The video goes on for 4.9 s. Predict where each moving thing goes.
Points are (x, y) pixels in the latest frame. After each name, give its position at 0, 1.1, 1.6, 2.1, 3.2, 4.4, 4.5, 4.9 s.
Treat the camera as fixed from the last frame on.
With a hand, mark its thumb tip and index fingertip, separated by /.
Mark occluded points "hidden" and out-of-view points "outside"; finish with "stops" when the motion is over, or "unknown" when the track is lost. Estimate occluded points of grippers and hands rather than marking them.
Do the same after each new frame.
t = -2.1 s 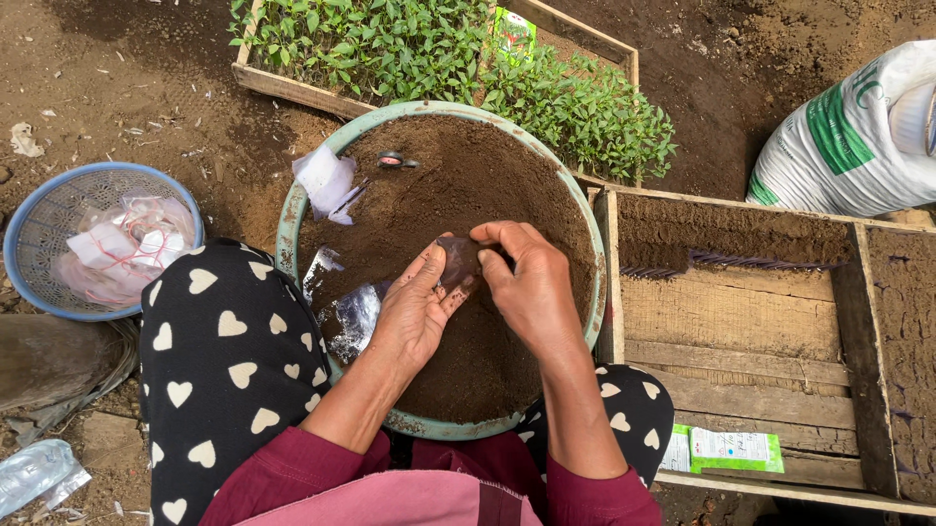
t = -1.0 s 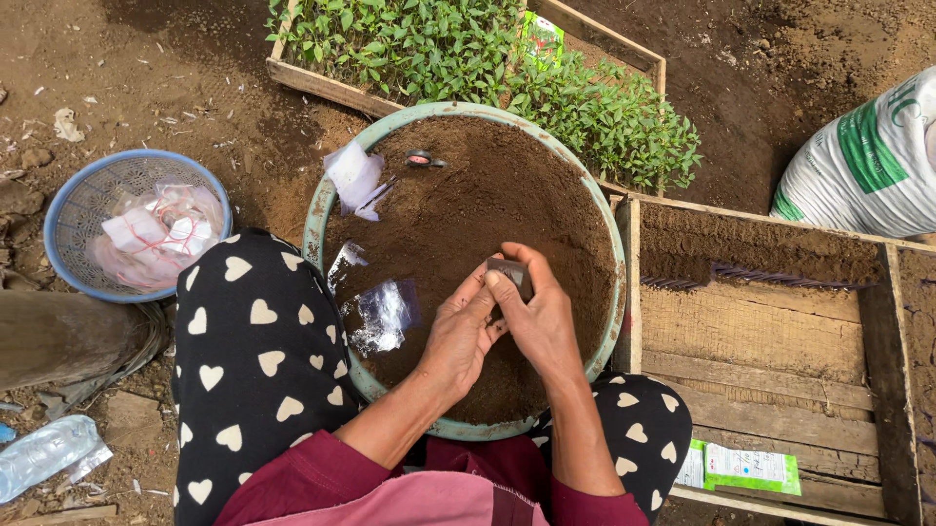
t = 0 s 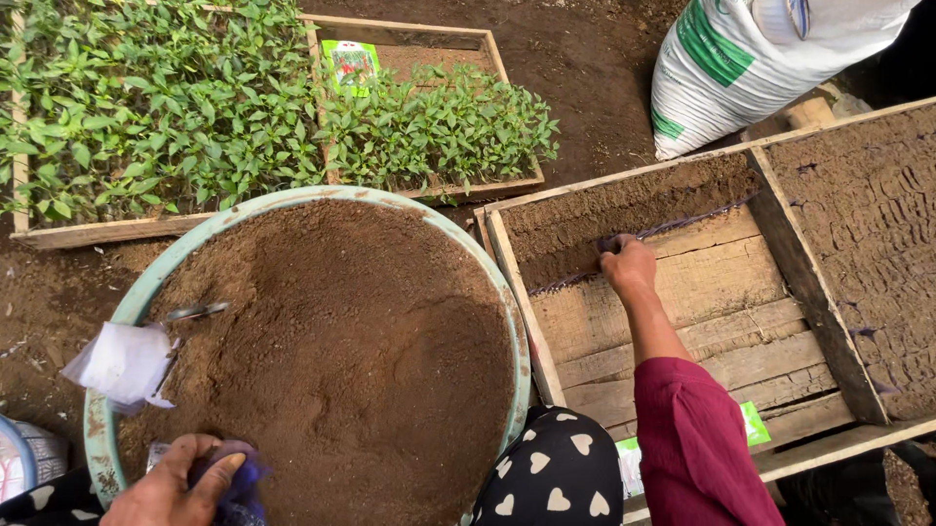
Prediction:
small plastic seedling bag: (234, 465) (266, 423) (269, 451) (292, 418) (339, 397) (346, 399) (341, 391) (353, 396)
left hand: (238, 460)/(219, 450) (245, 414)/(253, 407) (263, 427)/(267, 418) (275, 436)/(269, 415) (329, 396)/(330, 389) (337, 396)/(339, 393) (331, 395)/(335, 396) (332, 390)/(337, 397)
right hand: (604, 258)/(605, 244) (542, 250)/(559, 233) (286, 435)/(280, 434) (306, 424)/(335, 429) (404, 334)/(398, 335) (401, 333)/(393, 339) (416, 305)/(403, 315) (327, 282)/(326, 278)

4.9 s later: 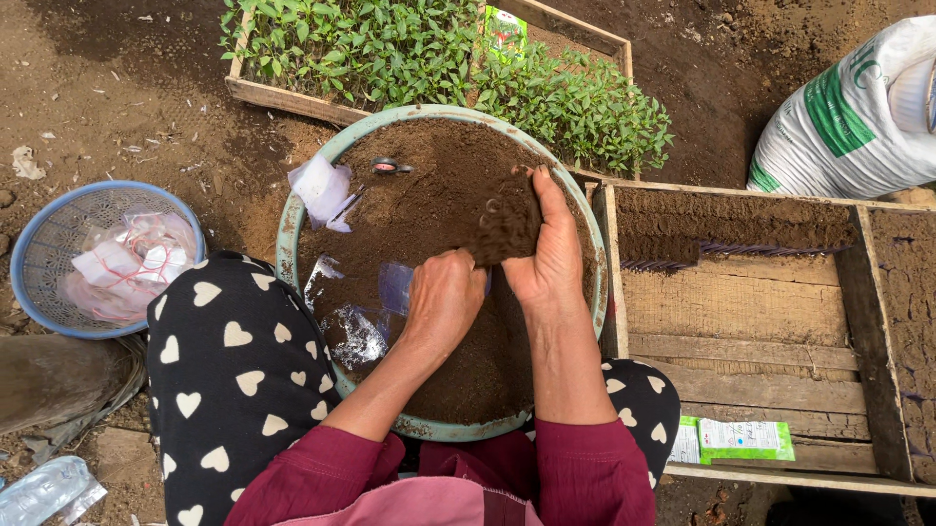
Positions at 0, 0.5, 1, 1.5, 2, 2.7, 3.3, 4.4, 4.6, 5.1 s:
small plastic seedling bag: (484, 279) (480, 274) (486, 268) (455, 245) (466, 256) (604, 266) (706, 257) hidden hidden hidden
small plastic seedling bag: hidden hidden hidden hidden hidden hidden (404, 263) (472, 271) (438, 268) (447, 277)
left hand: (472, 267)/(469, 277) (467, 266)/(467, 267) (458, 253)/(465, 234) (447, 236)/(444, 218) (458, 248)/(463, 234) (391, 287)/(366, 261) (393, 265)/(393, 243) (466, 271)/(457, 279) (426, 262)/(417, 269) (442, 270)/(436, 273)
right hand: (527, 169)/(522, 168) (505, 206)/(491, 208) (498, 254)/(487, 244) (488, 263)/(479, 246) (488, 242)/(476, 231) (601, 260)/(611, 249) (700, 267)/(705, 265) (490, 256)/(478, 255) (482, 264)/(479, 268) (470, 270)/(465, 276)

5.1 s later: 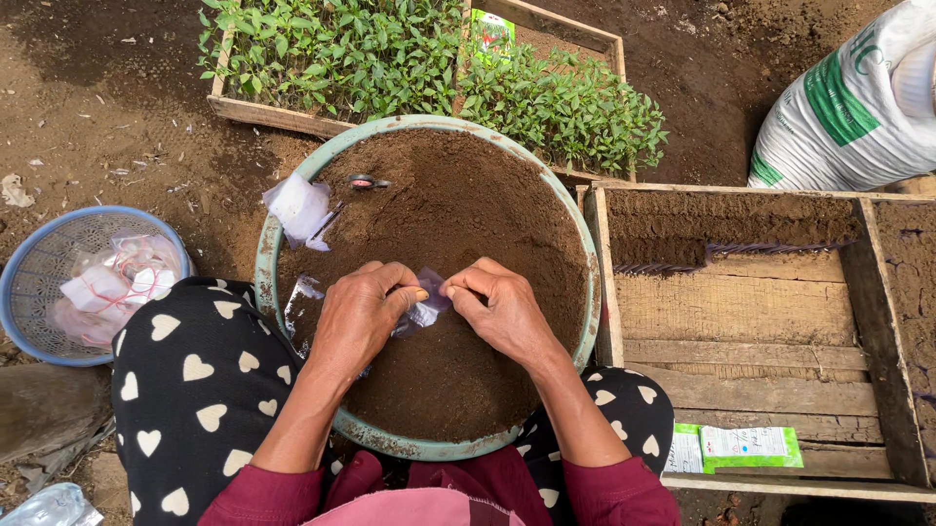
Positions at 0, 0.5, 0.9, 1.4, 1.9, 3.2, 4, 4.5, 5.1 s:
small plastic seedling bag: (427, 297) (443, 282) (447, 284) (445, 287) (460, 296) (457, 300) (432, 263) (451, 281) (573, 283)
left hand: (422, 290)/(416, 293) (440, 291)/(431, 282) (427, 277)/(437, 276) (435, 282)/(445, 281) (455, 288)/(460, 289) (441, 289)/(444, 276) (418, 256)/(417, 234) (444, 278)/(451, 259) (374, 301)/(363, 272)
right hand: (450, 289)/(445, 296) (444, 302)/(460, 312) (450, 298)/(464, 301) (463, 286)/(465, 287) (494, 280)/(501, 276) (462, 254)/(449, 242) (460, 283)/(449, 265) (470, 267)/(456, 252) (571, 277)/(572, 264)

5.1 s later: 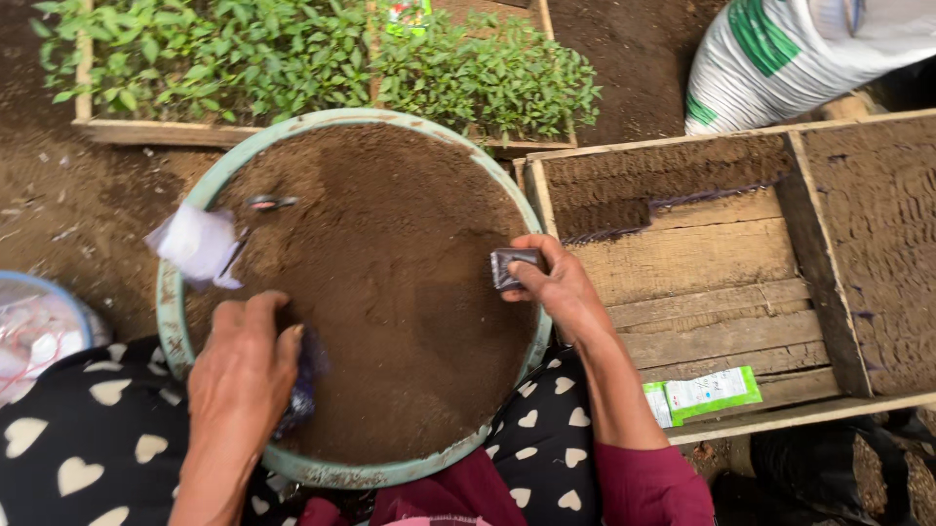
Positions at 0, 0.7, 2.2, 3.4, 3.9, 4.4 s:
small plastic seedling bag: (515, 269) (653, 215) hidden hidden hidden hidden
small plastic seedling bag: hidden (264, 328) (401, 307) (378, 300) stops
left hand: (299, 332)/(282, 301) (261, 331)/(254, 291) (366, 314)/(355, 285) (363, 296)/(372, 297) (362, 294)/(368, 303) (356, 301)/(364, 303)
right hand: (511, 264)/(511, 249) (651, 214)/(656, 211) (404, 310)/(419, 326) (442, 239)/(435, 244) (396, 166)/(391, 163) (367, 215)/(354, 221)

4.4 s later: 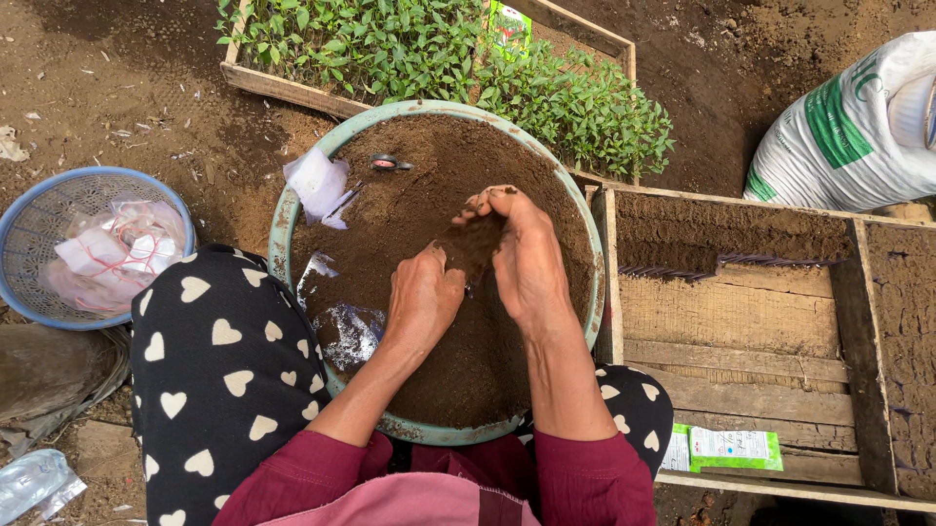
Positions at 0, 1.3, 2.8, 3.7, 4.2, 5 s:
small plastic seedling bag: (464, 278) (447, 246) (607, 280) (719, 273) hidden hidden
small plastic seedling bag: hidden hidden hidden (360, 269) (397, 266) (424, 276)
left hand: (448, 271)/(451, 275) (430, 237)/(433, 220) (352, 312)/(359, 281) (353, 257)/(350, 238) (399, 246)/(396, 247) (404, 255)/(377, 238)
right hand: (492, 194)/(479, 197) (460, 282)/(459, 261) (602, 277)/(609, 260) (717, 287)/(716, 294) (627, 224)/(624, 211) (447, 269)/(448, 278)

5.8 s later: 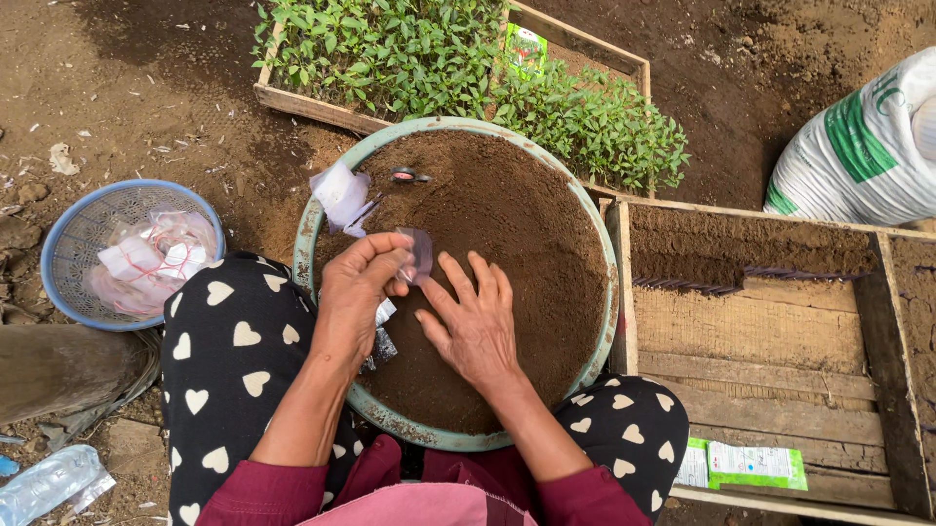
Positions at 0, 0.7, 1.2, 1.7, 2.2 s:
small plastic seedling bag: (414, 256) (468, 281) (519, 309) (512, 306) (496, 298)
left hand: (404, 253)/(411, 242) (459, 274)/(466, 273) (507, 305)/(509, 303) (510, 307)/(502, 313) (491, 304)/(490, 303)
right hand: (421, 311)/(422, 281) (564, 326)/(565, 328) (566, 275)/(551, 280) (572, 219)/(567, 209) (538, 238)/(526, 240)

